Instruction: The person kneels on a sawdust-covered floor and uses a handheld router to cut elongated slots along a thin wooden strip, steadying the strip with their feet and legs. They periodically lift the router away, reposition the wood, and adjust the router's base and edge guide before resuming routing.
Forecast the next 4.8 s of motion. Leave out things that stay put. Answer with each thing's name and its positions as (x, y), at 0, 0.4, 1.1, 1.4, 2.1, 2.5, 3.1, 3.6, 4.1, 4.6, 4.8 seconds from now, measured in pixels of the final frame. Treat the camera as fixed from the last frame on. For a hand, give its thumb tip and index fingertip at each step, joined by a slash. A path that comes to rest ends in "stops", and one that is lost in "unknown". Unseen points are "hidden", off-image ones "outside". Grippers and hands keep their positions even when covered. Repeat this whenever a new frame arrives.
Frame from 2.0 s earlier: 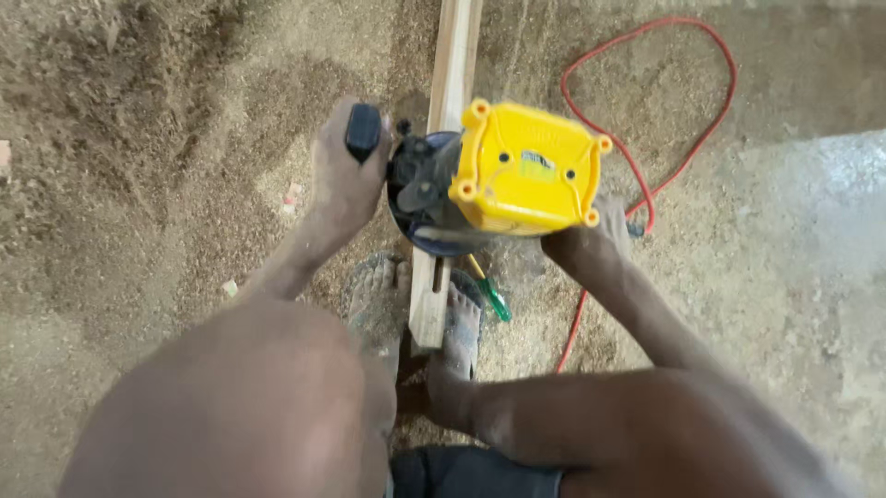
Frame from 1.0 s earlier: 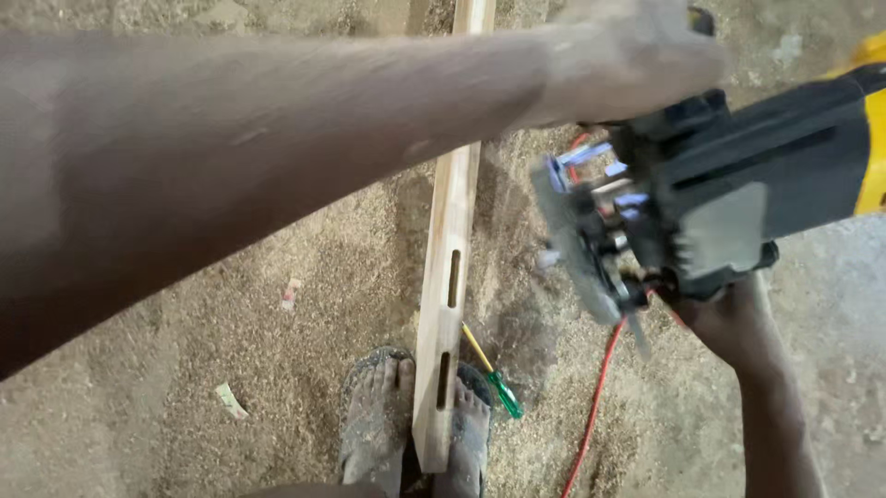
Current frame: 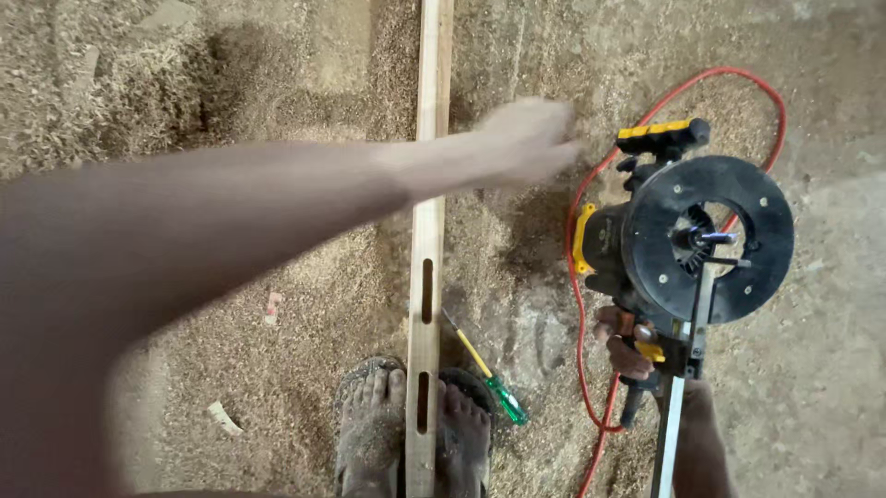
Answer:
yellow and black plunge router: (671, 246) (672, 252) (660, 265) (665, 263) (676, 246) stops
long slotted wooden strip: (428, 238) (428, 238) (423, 275) (424, 275) (428, 237) (432, 217) (425, 234) (427, 240) (428, 242) (428, 253) (427, 255)
left hand: (567, 147)/(543, 163) (334, 357)/(332, 348) (404, 416)/(404, 339) (407, 413)/(406, 331) (440, 218)/(397, 154) (452, 226)/(401, 159) (446, 231)/(403, 164) (384, 197)/(402, 172) (397, 191)/(409, 165) (392, 196)/(407, 174) (392, 198)/(406, 176)
right hand: (639, 328)/(611, 310) (673, 340)/(632, 319) (679, 371)/(650, 328) (682, 371)/(654, 330) (740, 343)/(735, 325) (604, 388)/(608, 352) (421, 340)/(433, 290) (452, 308)/(443, 292) (433, 293)/(440, 292) (443, 298)/(443, 287) (444, 297)/(443, 288)

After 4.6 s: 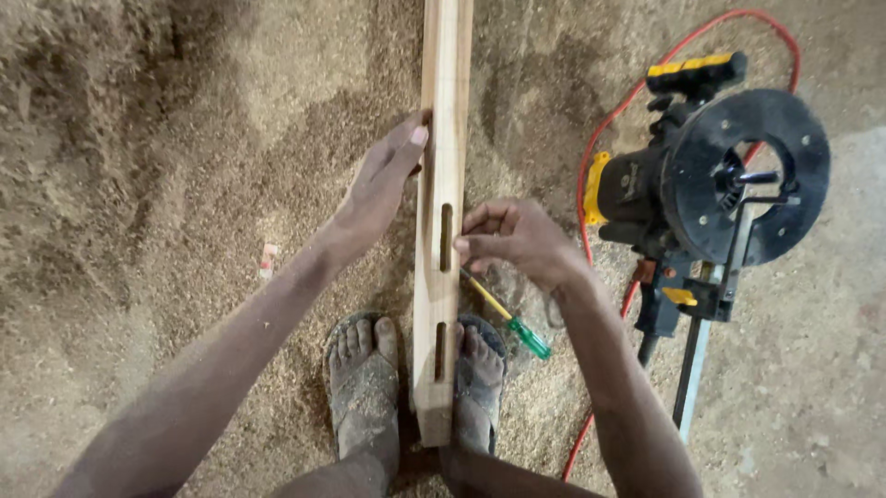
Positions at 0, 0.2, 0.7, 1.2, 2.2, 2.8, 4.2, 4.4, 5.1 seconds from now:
left hand: (416, 132)/(423, 112) (416, 135)/(423, 115) (417, 143)/(422, 120) (417, 161)/(422, 141) (434, 215)/(419, 171) (433, 237)/(419, 181) (420, 234)/(406, 185) (419, 233)/(406, 184) (423, 232)/(413, 188)
right hand: (461, 246)/(460, 235) (463, 244)/(461, 236) (460, 245)/(461, 235) (458, 245)/(460, 234) (459, 247)/(463, 223) (457, 248)/(467, 213) (436, 260)/(452, 258) (434, 260)/(454, 258) (431, 254)/(469, 198)

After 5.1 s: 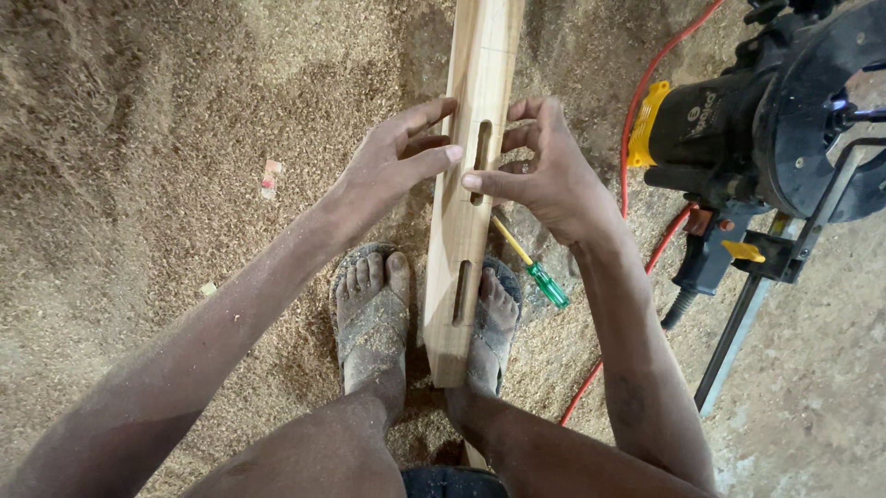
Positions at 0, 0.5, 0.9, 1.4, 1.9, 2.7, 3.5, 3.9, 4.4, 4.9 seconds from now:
yellow and black plunge router: (764, 131) (764, 131) (764, 131) (764, 131) (777, 126) (583, 139) (534, 161) (534, 157) (530, 150) (540, 159)
long slotted wooden strip: (475, 138) (489, 52) (471, 93) outside (448, 314) stops
left hand: (456, 152)/(444, 101) (538, 42)/outside (490, 191)/(441, 79) (540, 15)/outside outside (455, 106)/(424, 60) (344, 130)/(327, 143) (342, 132)/(325, 151) (344, 124)/(325, 142) (346, 134)/(332, 158)
right hand: (464, 179)/(509, 117) (453, 148)/(508, 93) (431, 277)/(483, 209) (878, 227)/(872, 205) (739, 209)/(708, 195) (666, 212)/(680, 152) (641, 231)/(652, 178) (645, 232)/(653, 177) (624, 229)/(653, 183) (652, 228)/(658, 172)

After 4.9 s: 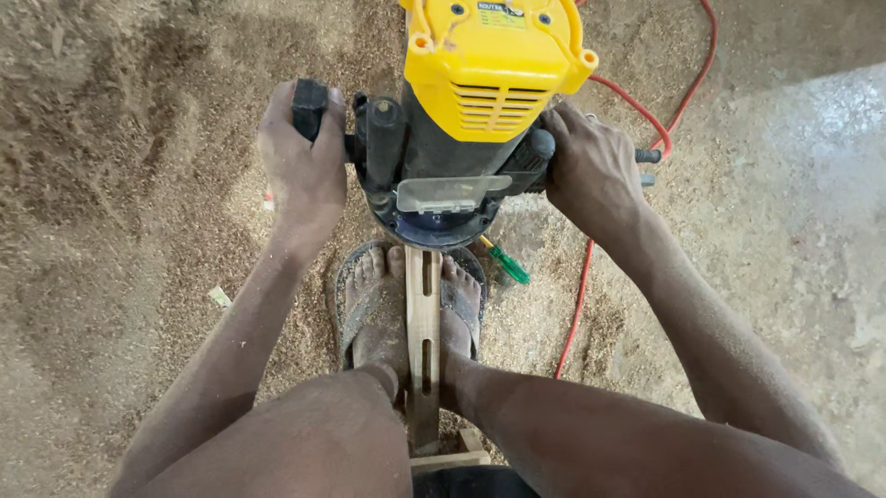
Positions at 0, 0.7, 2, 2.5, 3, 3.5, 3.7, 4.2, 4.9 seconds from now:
right hand: (548, 158)/(538, 114) (545, 166)/(539, 113) (532, 170)/(537, 112) (549, 157)/(534, 112) (547, 153)/(536, 120) (554, 161)/(538, 111) (552, 159)/(536, 107) (555, 158)/(533, 108) (566, 193)/(545, 183)

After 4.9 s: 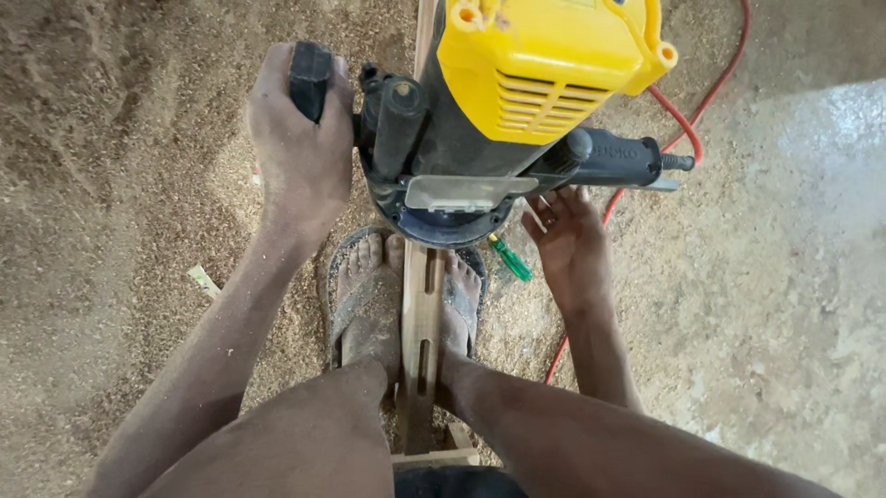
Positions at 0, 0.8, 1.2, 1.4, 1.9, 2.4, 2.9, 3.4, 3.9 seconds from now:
left hand: (338, 64)/(326, 85) (334, 63)/(321, 82) (337, 62)/(325, 90) (337, 66)/(324, 87) (335, 70)/(324, 90) (339, 65)/(329, 85) (333, 66)/(323, 88) (336, 65)/(327, 84) (335, 68)/(327, 62)
right hand: (585, 197)/(563, 184) (575, 164)/(562, 102) (574, 166)/(561, 106) (556, 164)/(556, 101) (559, 162)/(559, 114) (567, 161)/(562, 122) (564, 161)/(560, 125) (565, 165)/(568, 126) (565, 164)/(568, 123)

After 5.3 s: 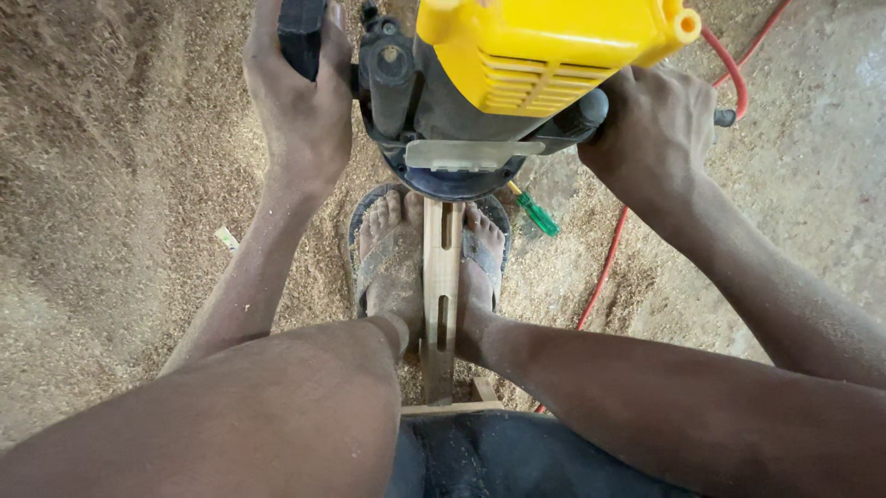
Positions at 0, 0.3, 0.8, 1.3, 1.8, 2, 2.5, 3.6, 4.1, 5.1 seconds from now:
yellow and black plunge router: (485, 89) (489, 87) (500, 83) (490, 85) (491, 50) (483, 42) (487, 50) (494, 85) (503, 74) (500, 53)
left hand: (335, 22)/(325, 17) (334, 25)/(324, 15) (340, 28)/(326, 31) (334, 49)/(321, 41) (339, 11)/(327, 15) outside outside (347, 32)/(336, 31) (351, 28)/(337, 20) outside/(342, 4)
right hand: (597, 111)/(595, 80) (594, 110)/(596, 94) (587, 117)/(597, 98) (579, 123)/(592, 110) (583, 116)/(593, 91) (567, 112)/(596, 61) (583, 106)/(600, 67) (586, 114)/(588, 93) (588, 115)/(586, 93) (586, 108)/(592, 91)

